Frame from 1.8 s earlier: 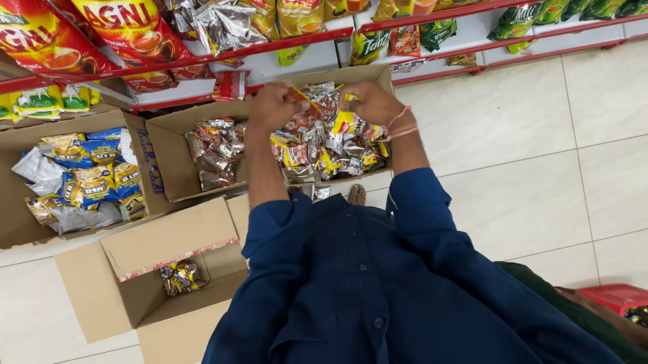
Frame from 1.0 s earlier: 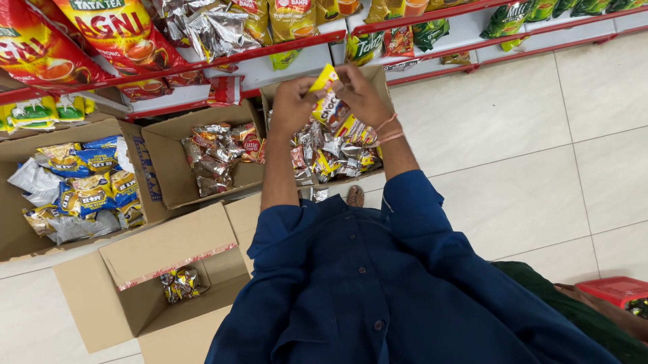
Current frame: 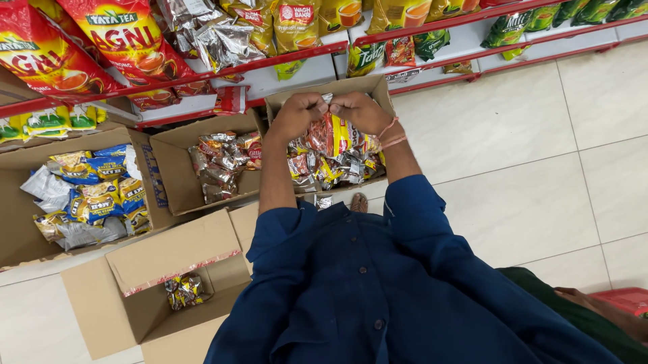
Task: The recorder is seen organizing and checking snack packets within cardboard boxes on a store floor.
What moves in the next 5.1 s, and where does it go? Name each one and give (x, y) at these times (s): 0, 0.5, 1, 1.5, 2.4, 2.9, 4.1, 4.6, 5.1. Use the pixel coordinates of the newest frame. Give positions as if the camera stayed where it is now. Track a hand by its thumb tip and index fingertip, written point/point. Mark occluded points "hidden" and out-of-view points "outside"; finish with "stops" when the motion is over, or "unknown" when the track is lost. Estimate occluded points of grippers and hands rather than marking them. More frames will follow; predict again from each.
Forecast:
strip of yellow and brown Chocos packets: (330, 131) (327, 128) (322, 147) (322, 141) (320, 141) (320, 138) (349, 128) (355, 130) (348, 133)
left hand: (327, 106)/(322, 115) (319, 104)/(319, 108) (320, 143)/(315, 140) (316, 130)/(315, 125) (320, 137)/(310, 132) (318, 138)/(317, 125) (327, 141)/(331, 97) (312, 115)/(313, 101) (335, 126)/(332, 118)
right hand: (330, 110)/(335, 114) (328, 103)/(331, 108) (326, 142)/(320, 128) (324, 130)/(324, 126) (325, 144)/(326, 134) (324, 141)/(325, 133) (335, 114)/(339, 110) (342, 116)/(346, 113) (321, 112)/(325, 102)

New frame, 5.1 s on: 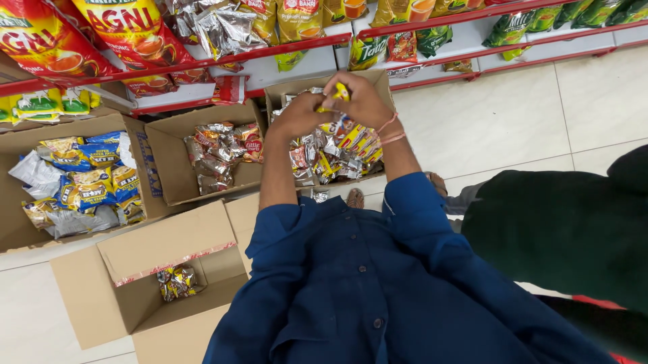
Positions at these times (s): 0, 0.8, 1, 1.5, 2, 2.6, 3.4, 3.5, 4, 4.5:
strip of yellow and brown Chocos packets: (349, 126) (332, 130) (333, 130) (333, 122) (326, 148) (330, 143) (355, 137) (359, 133) (355, 107) (335, 83)
left hand: (337, 119)/(334, 111) (326, 99)/(330, 90) (326, 102)/(324, 107) (324, 94)/(321, 99) (322, 145)/(313, 142) (324, 142)/(320, 140) (315, 138)/(304, 133) (316, 127)/(306, 121) (342, 91)/(347, 80) (313, 68)/(317, 58)
right hand: (323, 104)/(327, 94) (328, 103)/(323, 102) (331, 105)/(326, 106) (333, 93)/(335, 98) (322, 139)/(322, 123) (329, 131)/(330, 132) (344, 140)/(342, 136) (349, 133)/(346, 129) (343, 96)/(344, 71) (355, 91)/(349, 84)

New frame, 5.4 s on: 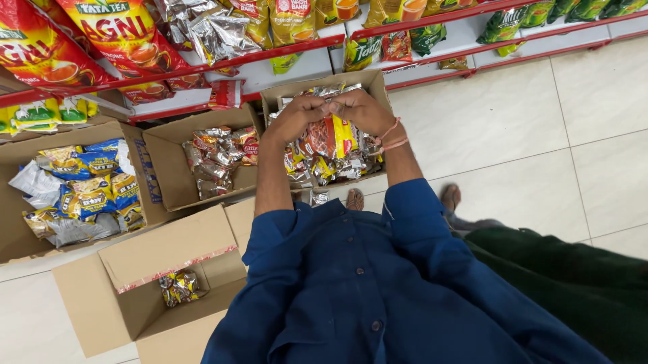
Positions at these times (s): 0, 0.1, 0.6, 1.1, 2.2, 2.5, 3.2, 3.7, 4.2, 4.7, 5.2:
strip of yellow and brown Chocos packets: (330, 133) (330, 133) (329, 128) (323, 147) (330, 132) (352, 127) (335, 96) (326, 104) (330, 132) (326, 136) (319, 143)
left hand: (327, 110)/(329, 116) (328, 110)/(325, 118) (331, 127)/(332, 115) (317, 149)/(302, 143) (310, 130)/(303, 123) (303, 122)/(293, 113) (332, 109)/(336, 96) (288, 93)/(267, 54) (327, 113)/(324, 113) (320, 116)/(314, 115) (323, 141)/(324, 128)
right hand: (330, 109)/(325, 112) (330, 109)/(326, 112) (328, 103)/(330, 112) (321, 143)/(318, 138) (331, 117)/(334, 116) (339, 113)/(341, 104) (329, 84)/(335, 74) (338, 96)/(333, 89) (328, 109)/(323, 109) (324, 113)/(325, 116) (317, 117)/(321, 114)

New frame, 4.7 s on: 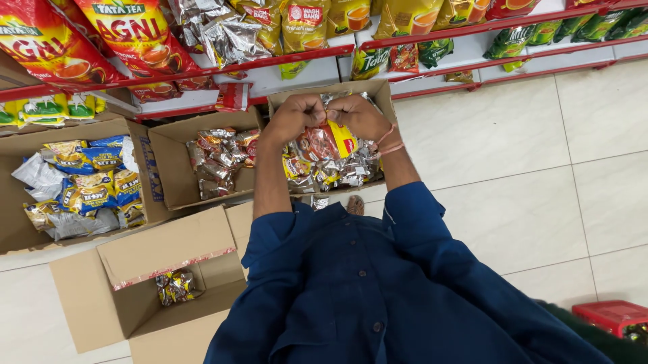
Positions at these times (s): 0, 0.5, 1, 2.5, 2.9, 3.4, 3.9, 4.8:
strip of yellow and brown Chocos packets: (329, 140) (323, 145) (324, 145) (359, 129) (365, 121) (340, 113) (332, 125) (333, 136)
left hand: (324, 119)/(318, 118) (326, 144)/(327, 131) (320, 145)/(315, 132) (316, 121)/(316, 110) (326, 97)/(319, 77) (332, 115)/(337, 100) (305, 105)/(289, 71) (331, 113)/(326, 120)
right hand: (328, 116)/(329, 119) (321, 119)/(326, 117) (324, 137)/(323, 128) (345, 123)/(351, 122) (351, 103)/(354, 104) (354, 87)/(344, 88) (333, 111)/(331, 113) (337, 114)/(336, 119)

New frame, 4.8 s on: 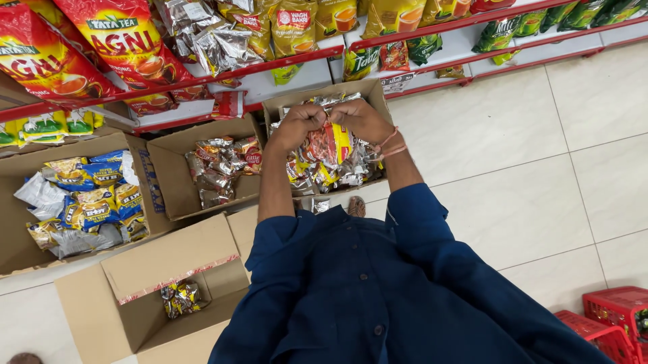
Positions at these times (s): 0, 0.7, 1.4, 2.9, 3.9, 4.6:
strip of yellow and brown Chocos packets: (328, 140) (324, 152) (325, 146) (352, 133) (330, 119) (328, 142)
left hand: (324, 117)/(320, 125) (324, 160)/(315, 145) (325, 148)/(326, 141) (307, 130)/(297, 123) (326, 124)/(327, 114) (315, 113)/(316, 94)
right hand: (331, 118)/(330, 123) (330, 156)/(344, 143) (330, 148)/(330, 139) (338, 126)/(343, 123) (323, 107)/(325, 98) (323, 125)/(324, 128)

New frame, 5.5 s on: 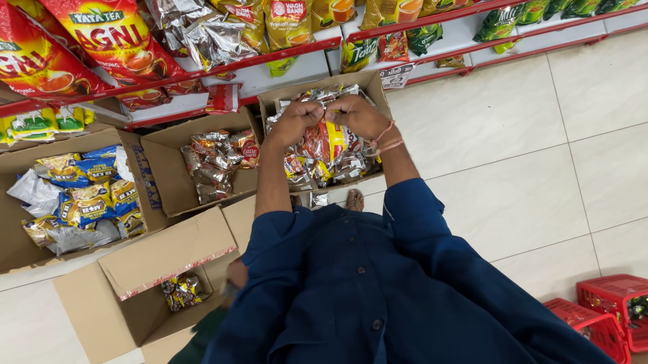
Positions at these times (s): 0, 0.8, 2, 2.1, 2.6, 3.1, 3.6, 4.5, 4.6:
strip of yellow and brown Chocos packets: (325, 140) (323, 150) (327, 148) (326, 146) (327, 148) (326, 142) (316, 147) (328, 153) (328, 152)
left hand: (323, 111)/(322, 122) (325, 149)/(328, 135) (322, 135)/(326, 124) (321, 134)/(326, 126) (321, 148)/(322, 136) (318, 120)/(316, 116) (309, 99)/(324, 105) (326, 142)/(329, 123) (330, 142)/(328, 134)
right hand: (325, 118)/(326, 121) (320, 132)/(324, 132) (324, 139)/(329, 135) (323, 137)/(325, 132) (326, 138)/(328, 134) (324, 131)/(327, 125) (301, 145)/(304, 124) (325, 144)/(319, 133) (328, 139)/(321, 130)

